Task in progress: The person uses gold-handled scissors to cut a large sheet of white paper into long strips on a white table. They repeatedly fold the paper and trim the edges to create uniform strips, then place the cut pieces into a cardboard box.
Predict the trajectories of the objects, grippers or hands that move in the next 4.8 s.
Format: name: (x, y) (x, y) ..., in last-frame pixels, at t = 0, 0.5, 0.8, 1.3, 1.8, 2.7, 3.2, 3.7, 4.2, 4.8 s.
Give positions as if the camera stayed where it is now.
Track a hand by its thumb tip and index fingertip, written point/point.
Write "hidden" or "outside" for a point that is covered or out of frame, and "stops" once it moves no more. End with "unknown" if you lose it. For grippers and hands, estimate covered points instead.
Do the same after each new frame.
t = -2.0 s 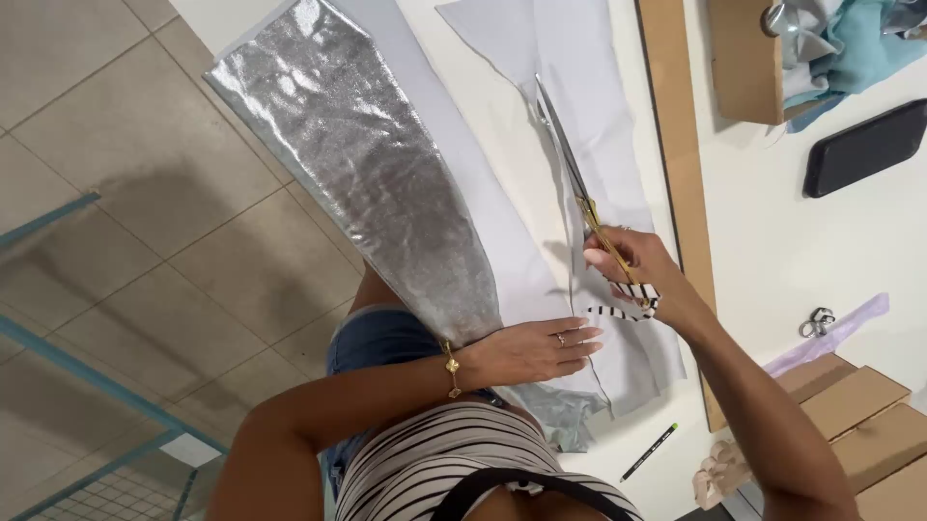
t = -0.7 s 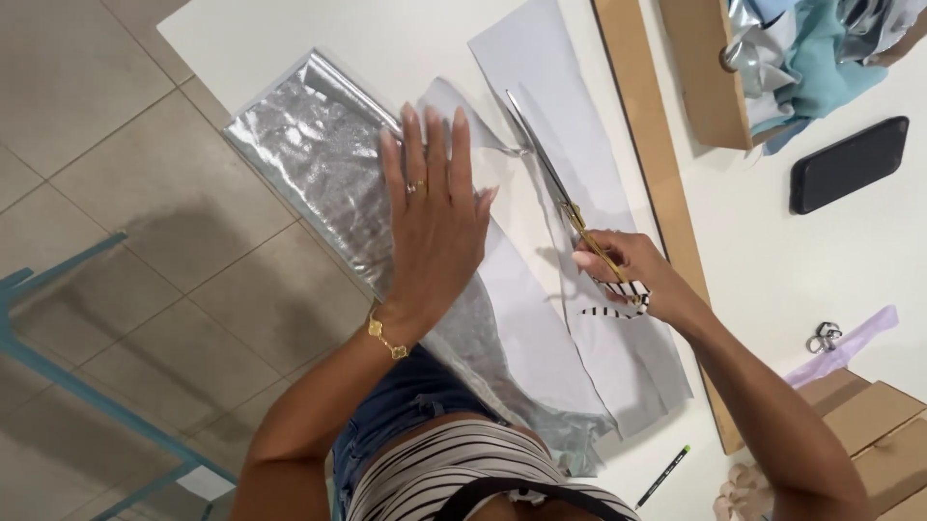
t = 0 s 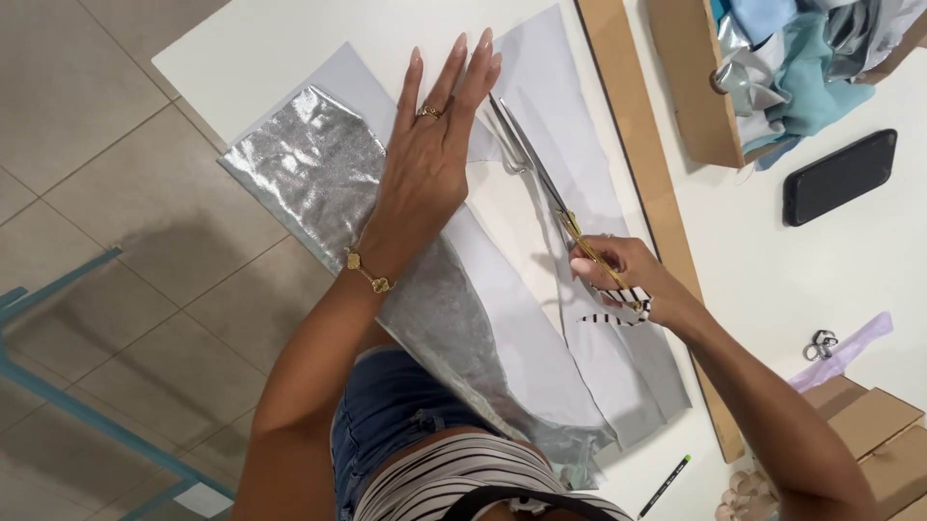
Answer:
gold-handled scissors: (566, 217) (570, 217) (729, 337) (646, 492) outside outside stops
silver and white offcut: hidden hidden (536, 211) (654, 498) outside (667, 493) (662, 490) (625, 502) stops
left hand: (437, 128)/(485, 49) (437, 119)/(494, 46) (467, 142)/(448, 107) outside outside (640, 469)/(657, 462) (656, 501)/(667, 474) (601, 466)/(594, 452) (617, 487)/(611, 473) (630, 498)/(614, 480)
right hand: (570, 260)/(593, 282) (577, 263)/(599, 284) (665, 361)/(677, 340) (593, 457)/(612, 457) outside outside (667, 499)/(681, 511) outside (623, 505)/outside (626, 518)/outside

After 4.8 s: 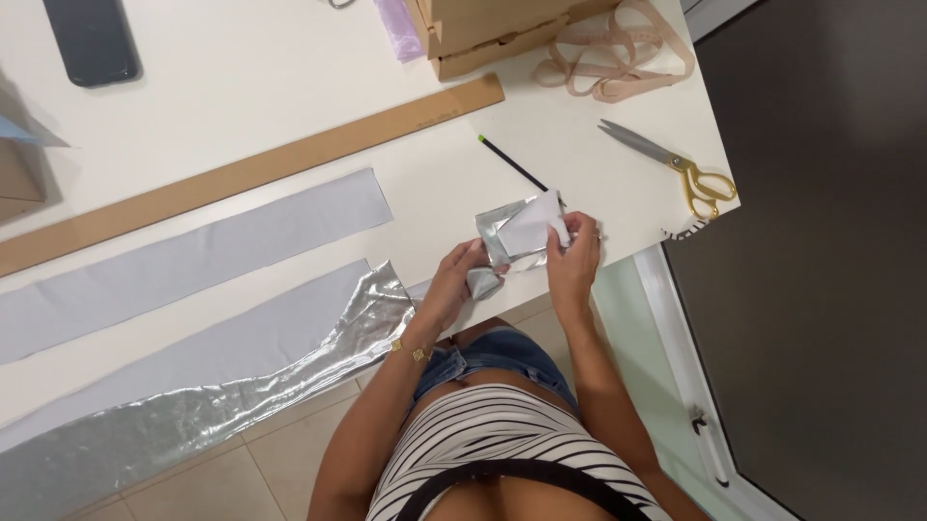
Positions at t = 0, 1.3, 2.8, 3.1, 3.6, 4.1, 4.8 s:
large silver and white sheet: (210, 384) (210, 384) (242, 333) (217, 353) (213, 357) (182, 359) (180, 361)
long white strip: (174, 263) (174, 263) (174, 263) (174, 263) (174, 263) (174, 263) (208, 251)
silver and white offcut: (521, 232) (267, 22) hidden hidden hidden hidden (276, 71)
left hand: (483, 240)/(493, 238) (217, 16)/(242, 26) (25, 414)/(16, 414) outside (82, 402)/(47, 374) outside outside
right hand: (551, 231)/(569, 219) (239, 24)/outside (456, 333)/(447, 332) (470, 304)/(459, 295) (357, 282)/(356, 247) (386, 277)/(406, 243) (372, 187)/(394, 172)

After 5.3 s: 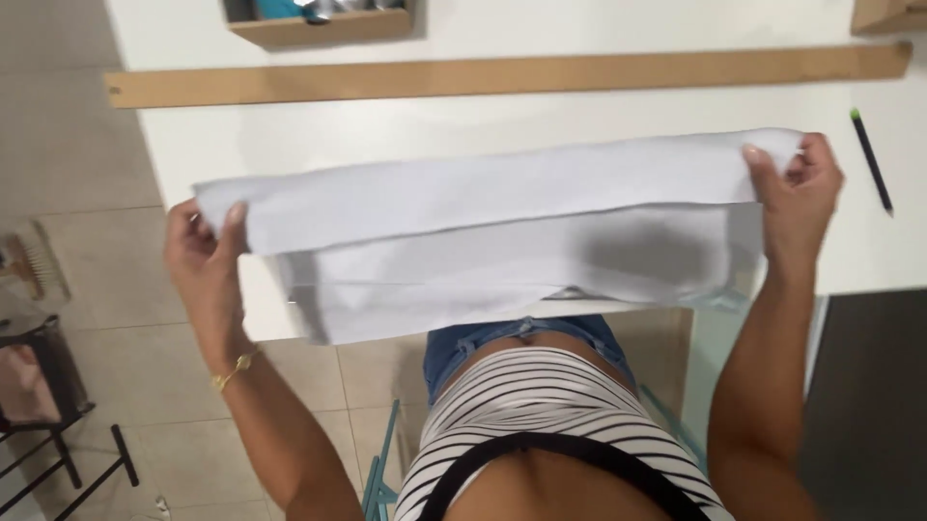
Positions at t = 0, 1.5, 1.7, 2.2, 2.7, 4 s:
large silver and white sheet: (521, 275) (521, 275) (521, 275) (521, 275) (531, 243) (489, 227)
long white strip: (500, 191) (504, 205) (496, 208) (490, 155) stops
left hand: (238, 207)/(217, 211) (298, 217)/(257, 198) (293, 217)/(279, 209) (334, 237)/(319, 226) (308, 298)/(288, 287) (322, 340)/(294, 328)
right hand: (749, 148)/(789, 170) (708, 175)/(740, 142) (699, 170)/(717, 167) (750, 206)/(769, 196) (734, 302)/(728, 290) outside

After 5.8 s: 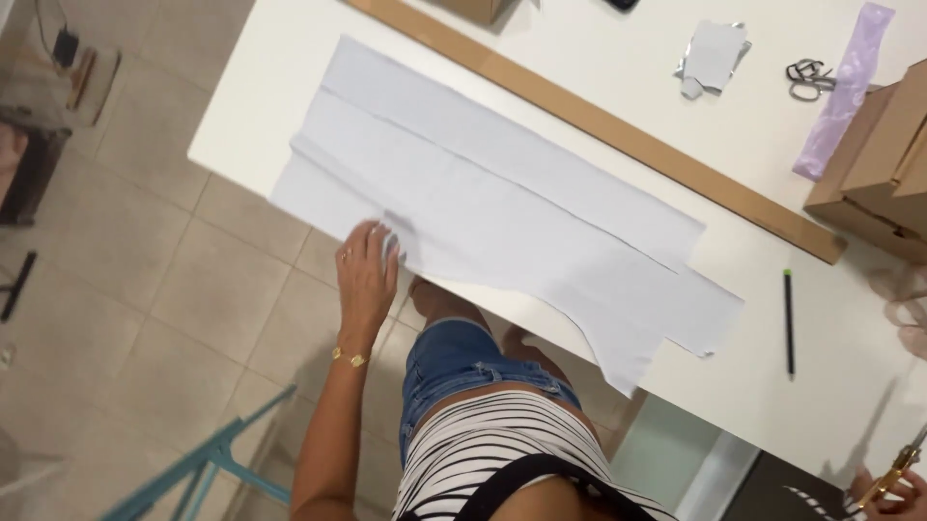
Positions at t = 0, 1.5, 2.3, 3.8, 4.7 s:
gold-handled scissors: (901, 460) outside outside (281, 42) (270, 11)
long white strip: (507, 152) (507, 152) (482, 125) (446, 100) (444, 96)
left hand: (400, 249)/(391, 233) (331, 39)/(364, 44) (375, 61)/(378, 58) (347, 59)/(337, 57) (347, 59)/(338, 58)
right hand: (865, 469)/(907, 464) (192, 273)/(220, 284) (256, 83)/(278, 92) (290, 63)/(271, 58) (297, 56)/(278, 50)

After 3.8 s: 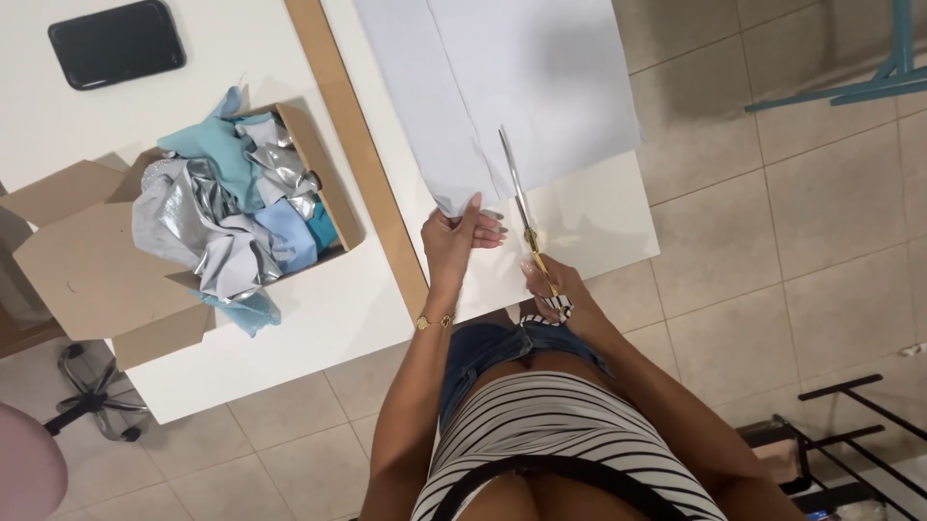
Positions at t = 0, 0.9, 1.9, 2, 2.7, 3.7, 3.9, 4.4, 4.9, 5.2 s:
gold-handled scissors: (529, 232) (525, 219) (521, 206) (521, 205) (515, 184) (503, 151) (504, 152) (499, 138) (491, 117) (488, 107)
long white strip: (423, 87) (422, 93) (428, 105) (427, 105) (419, 98) (414, 84) (413, 83) (413, 81) (411, 76) (413, 73)
right hand: (522, 269)/(533, 286) (518, 244)/(527, 267) (517, 233)/(529, 256) (517, 234)/(530, 258) (506, 211)/(523, 243) (492, 179)/(513, 209) (492, 179)/(514, 208) (487, 164)/(509, 194) (474, 139)/(499, 176) (471, 132)/(495, 169)

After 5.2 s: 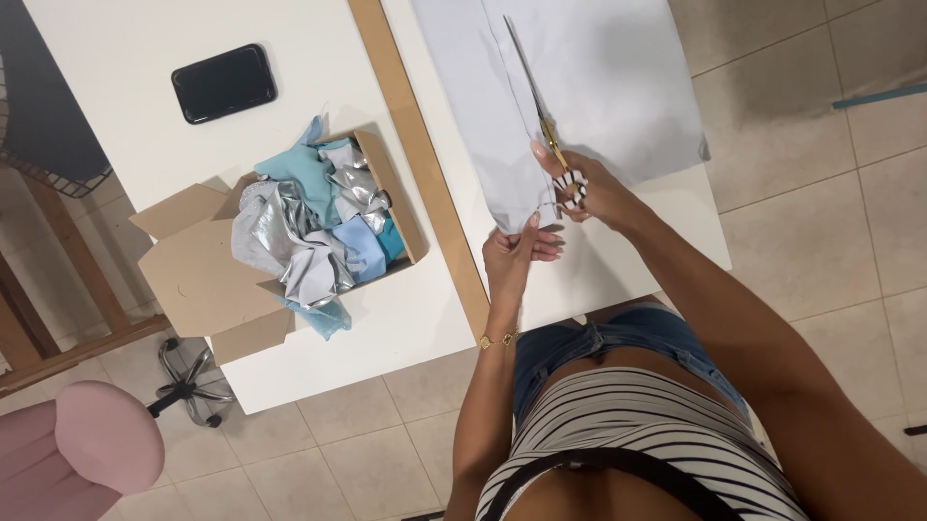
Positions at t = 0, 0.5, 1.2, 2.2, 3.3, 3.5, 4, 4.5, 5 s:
gold-handled scissors: (546, 124) (541, 114) (531, 90) (519, 61) (506, 47) (510, 40) (500, 22) (492, 3) outside
long white strip: (472, 94) (468, 89) (458, 58) (438, 8) outside stops
left hand: (538, 216)/(546, 233) (539, 217)/(546, 232) (537, 218)/(544, 233) (537, 219)/(543, 229) (599, 227)/(574, 180) stops
right hand: (529, 150)/(553, 185) (524, 136)/(546, 171) (512, 108)/(533, 141) (503, 82)/(518, 113) (487, 59)/(499, 95) (494, 63)/(490, 75) (479, 38)/(492, 74) (476, 19)/(479, 50) (464, 2)/(485, 40)

